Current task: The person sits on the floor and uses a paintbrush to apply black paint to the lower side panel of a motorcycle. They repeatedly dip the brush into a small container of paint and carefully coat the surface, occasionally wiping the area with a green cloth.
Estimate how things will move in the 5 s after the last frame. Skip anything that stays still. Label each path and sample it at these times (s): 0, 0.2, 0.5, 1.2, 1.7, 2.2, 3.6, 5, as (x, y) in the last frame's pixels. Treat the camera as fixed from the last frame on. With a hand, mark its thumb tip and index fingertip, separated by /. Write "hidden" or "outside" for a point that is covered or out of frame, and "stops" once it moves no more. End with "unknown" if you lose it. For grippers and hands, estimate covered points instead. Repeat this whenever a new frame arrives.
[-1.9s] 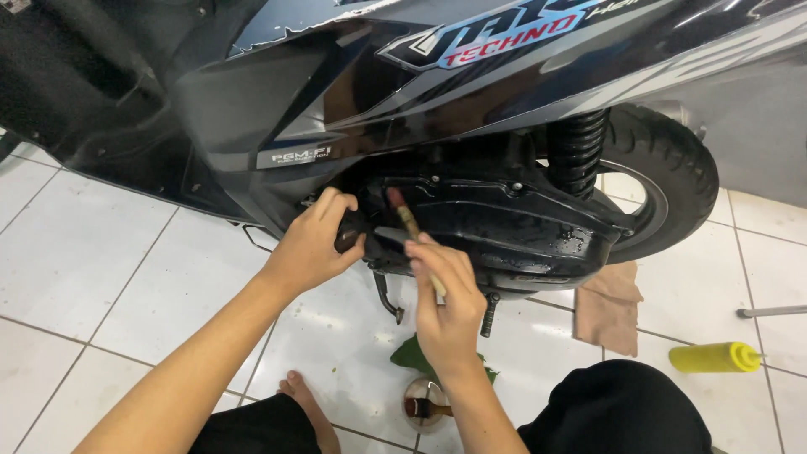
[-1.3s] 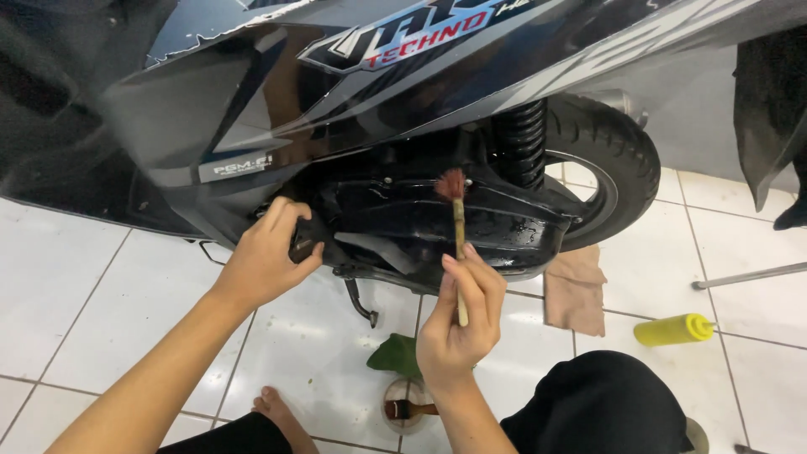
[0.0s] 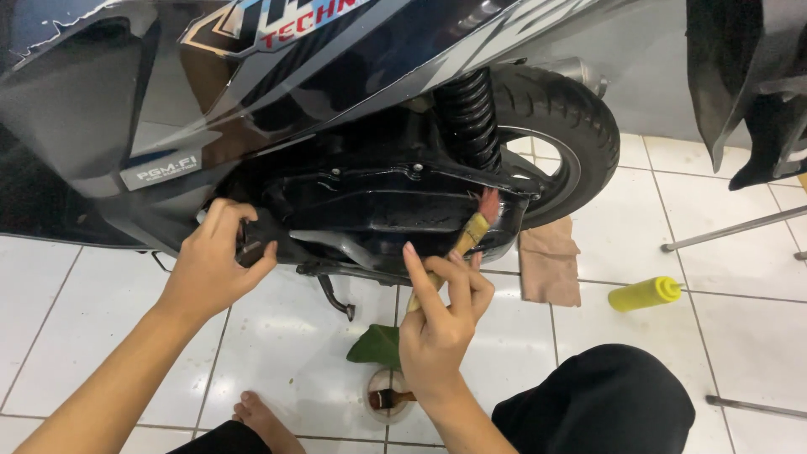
paintbrush with pale wooden handle and reddish bristles: (462, 245) (460, 247) (472, 245) (509, 251) (536, 247) (544, 250) (508, 295) (419, 298)
left hand: (270, 249)/(255, 223) (271, 248)/(256, 223) (270, 248)/(254, 223) (267, 247)/(248, 226) (263, 247)/(243, 225) (259, 246)/(241, 222) (253, 239)/(233, 220) (267, 240)/(248, 225)
right hand: (436, 298)/(404, 253) (439, 293)/(407, 249) (446, 289)/(418, 244) (495, 281)/(488, 269) (521, 284)/(522, 277) (544, 287)/(539, 284) (507, 320)/(501, 316) (418, 315)/(408, 310)

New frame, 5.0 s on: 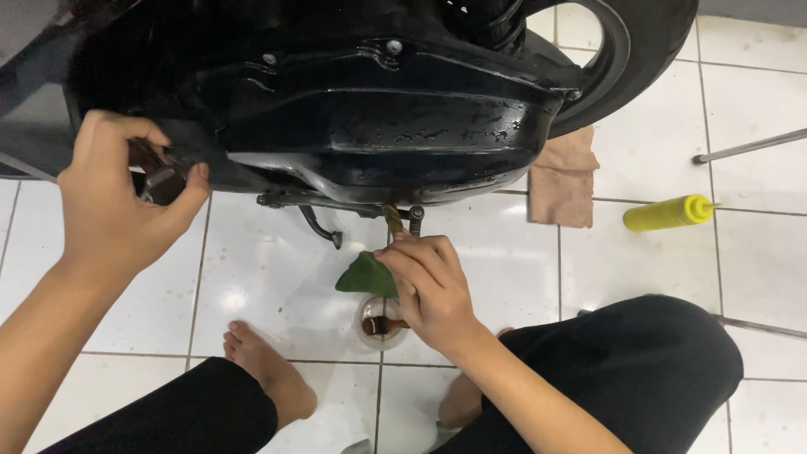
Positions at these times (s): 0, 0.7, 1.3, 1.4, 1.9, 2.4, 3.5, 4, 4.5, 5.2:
paintbrush with pale wooden handle and reddish bristles: (398, 240) (388, 232) (331, 244) (339, 240) (291, 248) (281, 242) (363, 245) (367, 250) (420, 249) (439, 246)
left hand: (196, 168)/(160, 148) (196, 168)/(162, 149) (200, 176)/(164, 145) (201, 177)/(166, 142) (203, 177)/(175, 143) (208, 172)/(175, 141) (205, 168)/(171, 142) (200, 166)/(163, 142) (199, 172)/(162, 144) (197, 171)/(157, 145)
right hand: (398, 260)/(384, 255) (374, 259)/(354, 254) (339, 273)/(312, 273) (338, 265)/(314, 266) (299, 275)/(276, 276) (289, 275)/(262, 278) (360, 285)/(336, 282) (374, 285)/(353, 278) (421, 277)/(408, 272) (425, 296)/(402, 291)

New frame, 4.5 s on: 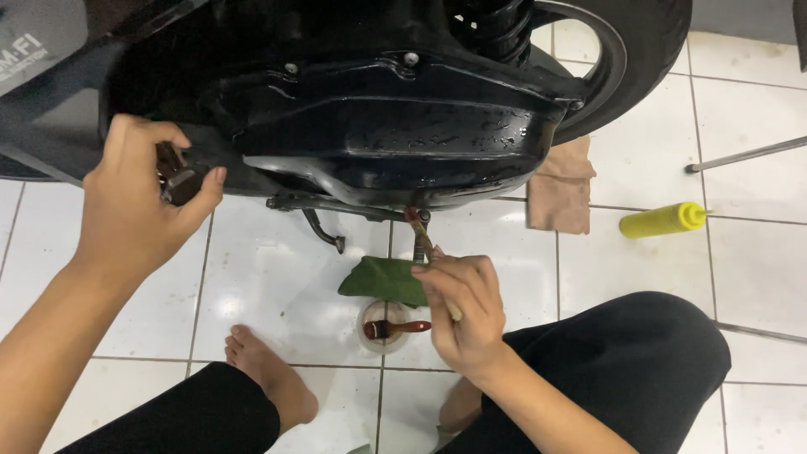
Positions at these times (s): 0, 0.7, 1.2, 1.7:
paintbrush with pale wooden handle and reddish bristles: (429, 252) (448, 249) (447, 252) (472, 236)
left hand: (215, 177)/(181, 149) (212, 176)/(175, 150) (207, 171)/(174, 155) (196, 169)/(167, 149)
right hand: (430, 279)/(418, 274) (434, 298)/(412, 292) (449, 278)/(428, 275) (463, 258)/(454, 254)

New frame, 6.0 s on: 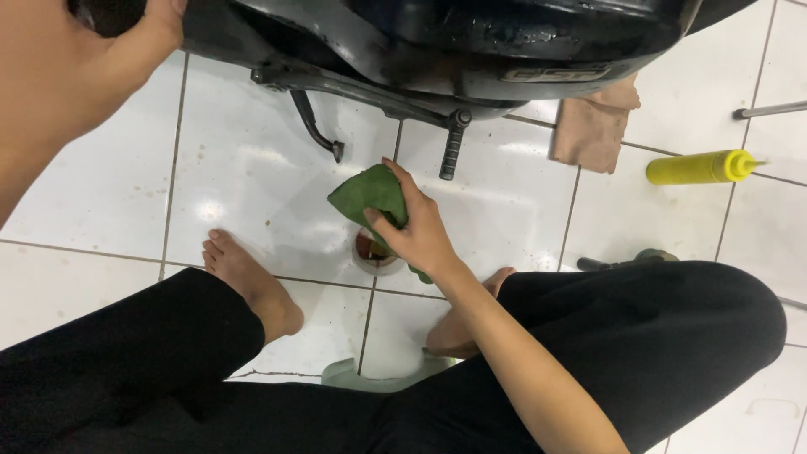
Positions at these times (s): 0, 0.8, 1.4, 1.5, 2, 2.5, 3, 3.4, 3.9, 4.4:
green cloth: (375, 204) (379, 220) (466, 196) (449, 181) (430, 182) (431, 188) (440, 224) (419, 231) (440, 159) (426, 159)
right hand: (369, 211)/(383, 161) (383, 218)/(390, 190) (455, 203)/(460, 173) (429, 189)/(447, 150) (436, 195)/(431, 143) (420, 180)/(433, 146) (471, 152)/(479, 122) (486, 158)/(471, 148) (429, 170)/(444, 122) (427, 179)/(419, 130)

